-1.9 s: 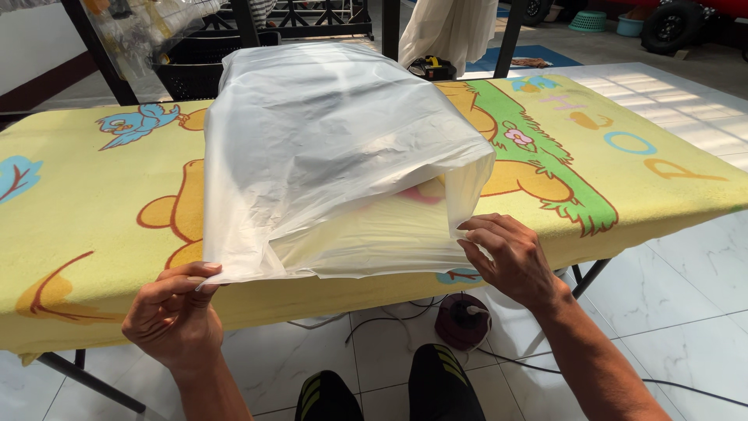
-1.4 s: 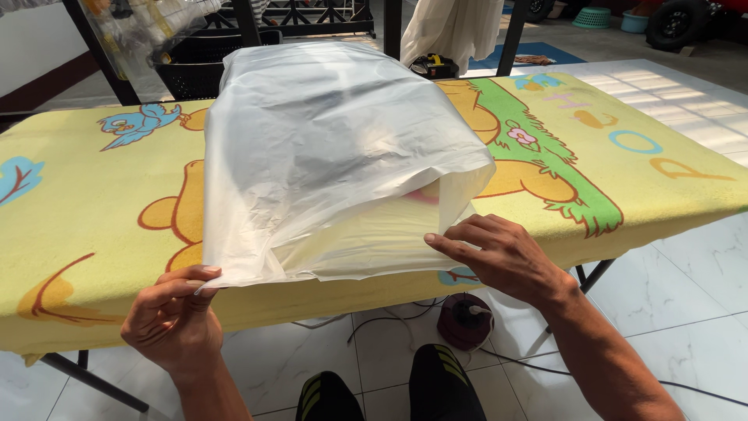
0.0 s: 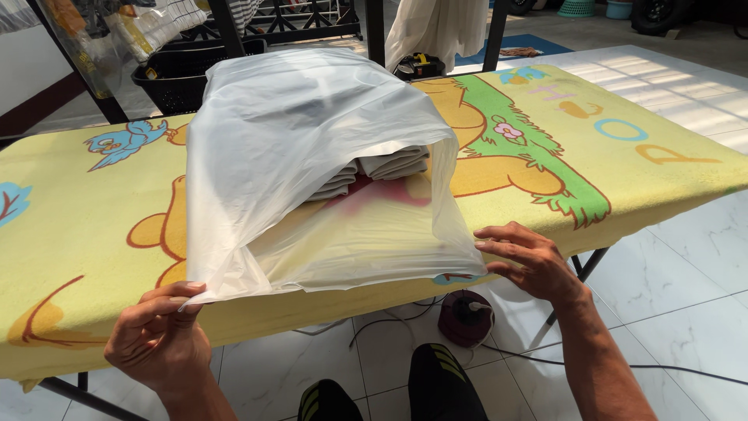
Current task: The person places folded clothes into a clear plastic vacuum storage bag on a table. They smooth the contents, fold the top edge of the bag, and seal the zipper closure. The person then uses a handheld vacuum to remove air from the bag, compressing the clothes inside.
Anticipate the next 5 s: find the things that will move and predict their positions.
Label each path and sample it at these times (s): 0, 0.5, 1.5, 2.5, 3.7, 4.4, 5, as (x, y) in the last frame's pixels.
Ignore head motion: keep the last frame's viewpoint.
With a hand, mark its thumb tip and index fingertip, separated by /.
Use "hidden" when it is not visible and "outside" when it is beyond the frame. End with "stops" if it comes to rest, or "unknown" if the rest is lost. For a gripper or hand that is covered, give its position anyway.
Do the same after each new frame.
translucent plastic bag of folded clothes: (324, 171) (326, 171) (331, 170) (322, 173) (319, 171) (315, 167) (308, 169)
left hand: (202, 297)/(180, 304) (201, 297)/(180, 304) (198, 298)/(175, 304) (195, 301)/(173, 308) (188, 300)/(169, 307) (186, 294)/(168, 299) (176, 296)/(161, 301)
right hand: (486, 271)/(478, 246) (487, 274)/(470, 248) (513, 262)/(499, 255) (480, 266)/(487, 267) (479, 248)/(483, 248) (452, 185)/(450, 184) (429, 187)/(430, 186)

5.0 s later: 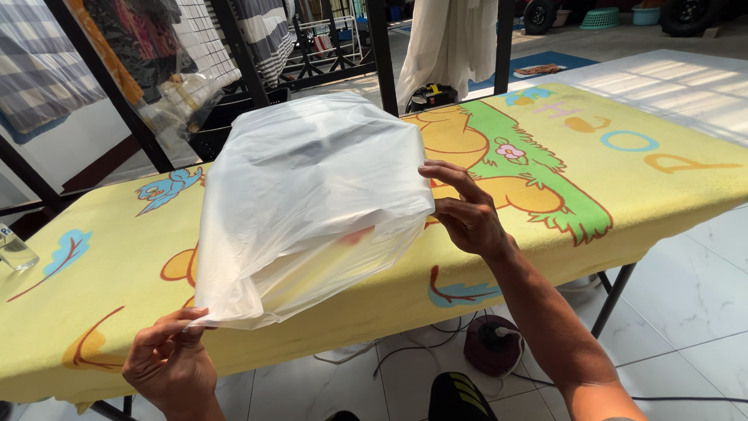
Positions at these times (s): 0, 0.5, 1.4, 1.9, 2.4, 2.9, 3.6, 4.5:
translucent plastic bag of folded clothes: (311, 199) (318, 206) (303, 197) (301, 198) (331, 196) (319, 197) (333, 210) (336, 204)
left hand: (199, 321)/(186, 326) (175, 329)/(169, 338) (182, 319)/(167, 320) (187, 325)/(171, 326) (214, 323)/(196, 324) (437, 290)/(391, 247) (469, 242)/(472, 231) (393, 386)/(387, 373)
right hand: (427, 208)/(427, 207) (443, 207)/(442, 206) (376, 221)/(366, 215) (415, 218)/(404, 216) (497, 230)/(493, 234) (490, 247)/(483, 246) (479, 240)/(475, 237) (475, 241)/(475, 239)

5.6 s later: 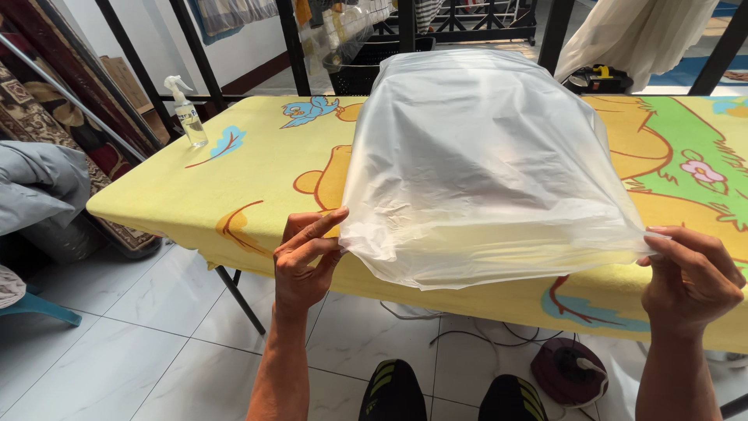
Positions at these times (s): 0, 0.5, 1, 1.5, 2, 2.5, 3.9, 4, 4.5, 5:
translucent plastic bag of folded clothes: (482, 170) (487, 162) (493, 164) (487, 164) (487, 171) (498, 172) (491, 171) (488, 177) (481, 184) (474, 188)
left hand: (351, 244)/(343, 241) (347, 237)/(335, 231) (346, 235)/(335, 227) (348, 235)/(338, 231) (345, 237)/(335, 234) (340, 240)/(333, 237) (331, 243)/(326, 244) (325, 244)/(321, 242) (311, 247)/(309, 238) (307, 250)/(305, 238)
right hand: (653, 240)/(651, 240) (682, 242)/(687, 241) (690, 276)/(724, 254) (636, 249)/(641, 237) (681, 271)/(701, 263) (714, 237)/(729, 219) (663, 265)/(703, 257) (658, 268)/(694, 259) (648, 272)/(673, 267) (685, 275)/(653, 265)

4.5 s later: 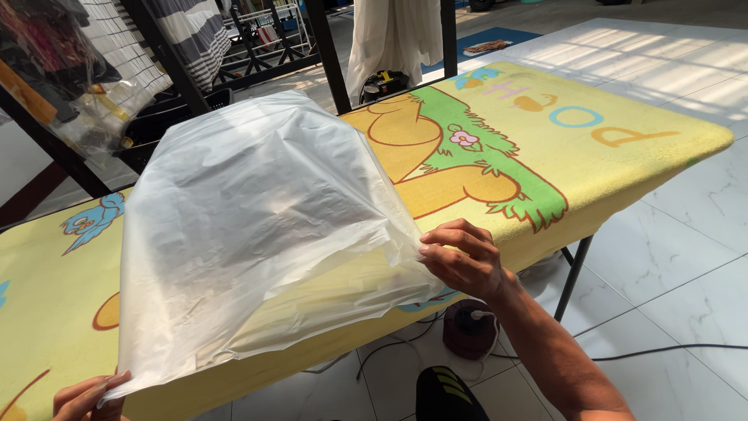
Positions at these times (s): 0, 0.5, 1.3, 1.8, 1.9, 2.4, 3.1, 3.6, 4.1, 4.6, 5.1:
translucent plastic bag of folded clothes: (269, 234) (263, 241) (231, 239) (246, 237) (249, 239) (242, 239) (242, 240) (247, 234) (249, 230) (243, 231) (242, 237)
left hand: (117, 393)/(111, 383) (116, 399)/(105, 387) (97, 398)/(75, 405) (101, 399)/(90, 403) (100, 402)/(91, 405) (88, 407)/(84, 412) (96, 410)/(85, 409) (107, 393)/(93, 399) (106, 390)/(92, 397) (94, 396)/(86, 407) (99, 395)/(84, 401)
right hand: (418, 252)/(424, 245) (438, 243)/(408, 253) (418, 237)/(422, 233) (410, 241)/(422, 213) (412, 246)/(420, 218) (416, 238)/(401, 221) (399, 225)/(406, 214) (408, 237)/(413, 228) (413, 244)/(422, 236) (420, 256)/(407, 248) (419, 294)/(403, 265)

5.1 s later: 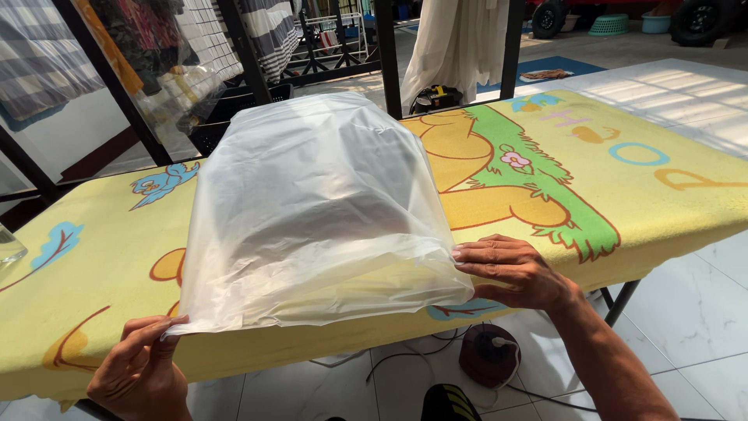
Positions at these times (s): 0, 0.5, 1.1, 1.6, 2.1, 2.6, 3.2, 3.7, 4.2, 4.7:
translucent plastic bag of folded clothes: (318, 213) (307, 212) (307, 212) (304, 211) (307, 210) (304, 209) (310, 208) (309, 198) (298, 193) (250, 115)
left hand: (180, 327)/(168, 329) (176, 324)/(163, 326) (176, 323)/(164, 323) (174, 325)/(162, 326) (171, 322)/(159, 325) (177, 325)/(163, 326) (183, 330)/(174, 327) (175, 331)/(172, 325) (191, 352)/(189, 344) (83, 357)/(87, 352)
right hand: (470, 296)/(460, 265) (458, 307)/(442, 271) (441, 302)/(424, 280) (440, 301)/(424, 280) (450, 260)/(453, 252) (469, 238)/(478, 232) (474, 241)/(482, 239) (484, 229)/(487, 229) (481, 254)/(481, 247) (442, 205)/(439, 199)

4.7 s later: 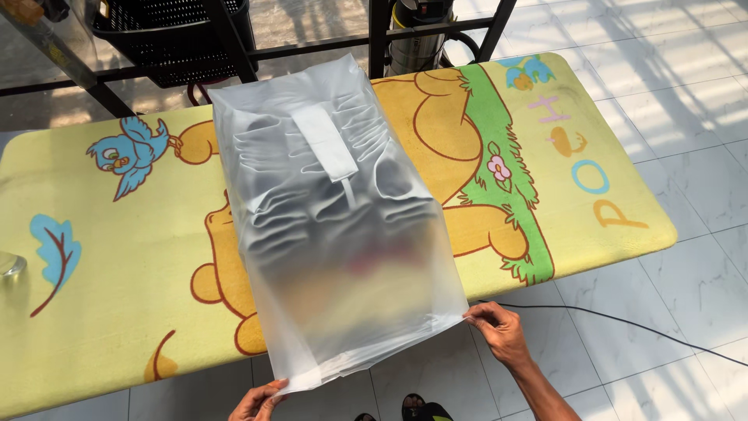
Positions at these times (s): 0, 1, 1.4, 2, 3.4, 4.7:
translucent plastic bag of folded clothes: (337, 220) (321, 237) (318, 234) (319, 232) stops
left hand: (278, 384)/(279, 382) outside outside (264, 413)/(267, 410) stops
right hand: (470, 317)/(469, 315) (457, 364)/(456, 362) (470, 362)/(462, 350) (429, 327)/(435, 332) (442, 335)/(445, 344) (454, 341)/(457, 346)

